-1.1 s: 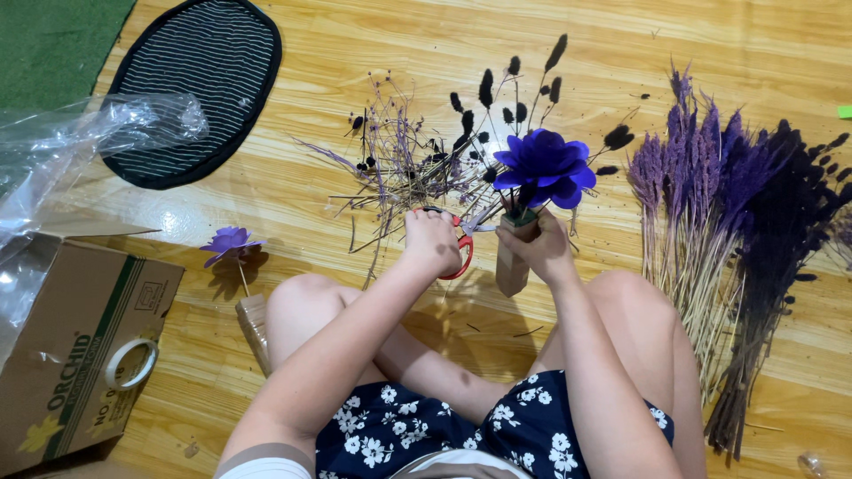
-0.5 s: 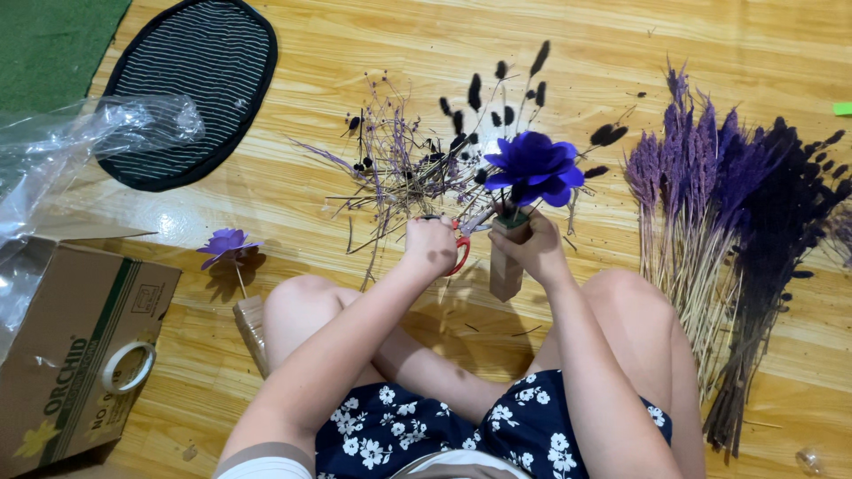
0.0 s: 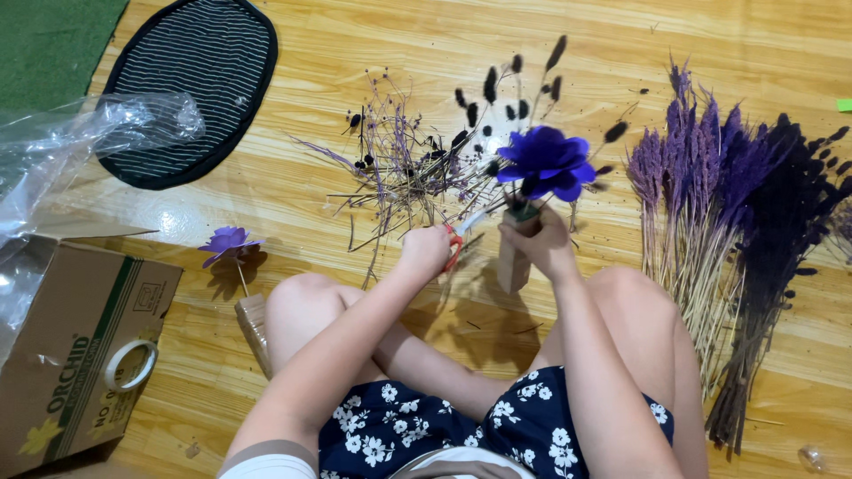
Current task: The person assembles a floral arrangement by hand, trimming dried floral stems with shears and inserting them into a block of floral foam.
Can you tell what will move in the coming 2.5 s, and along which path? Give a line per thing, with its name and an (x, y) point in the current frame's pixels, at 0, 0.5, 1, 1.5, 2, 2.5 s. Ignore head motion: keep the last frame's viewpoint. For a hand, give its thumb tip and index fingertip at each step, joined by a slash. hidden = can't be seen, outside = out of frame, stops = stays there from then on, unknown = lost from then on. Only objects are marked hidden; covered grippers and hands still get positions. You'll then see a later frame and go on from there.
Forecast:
red-handled scissors: (453, 236) (458, 251) (430, 223) (407, 229) stops
floral arrangement with large blue-purple flower and black stems: (535, 184) (596, 169) (549, 180) (517, 206) (509, 212) (495, 218)
left hand: (444, 244)/(438, 244) (457, 268)/(441, 245) (416, 234)/(412, 232) (479, 235)/(485, 234) (475, 233)/(475, 231) (461, 226)/(459, 218)
right hand: (495, 233)/(515, 212) (540, 218)/(559, 193) (503, 225)/(519, 203) (475, 254)/(493, 227) (479, 263)/(489, 242) (467, 258)/(471, 248)

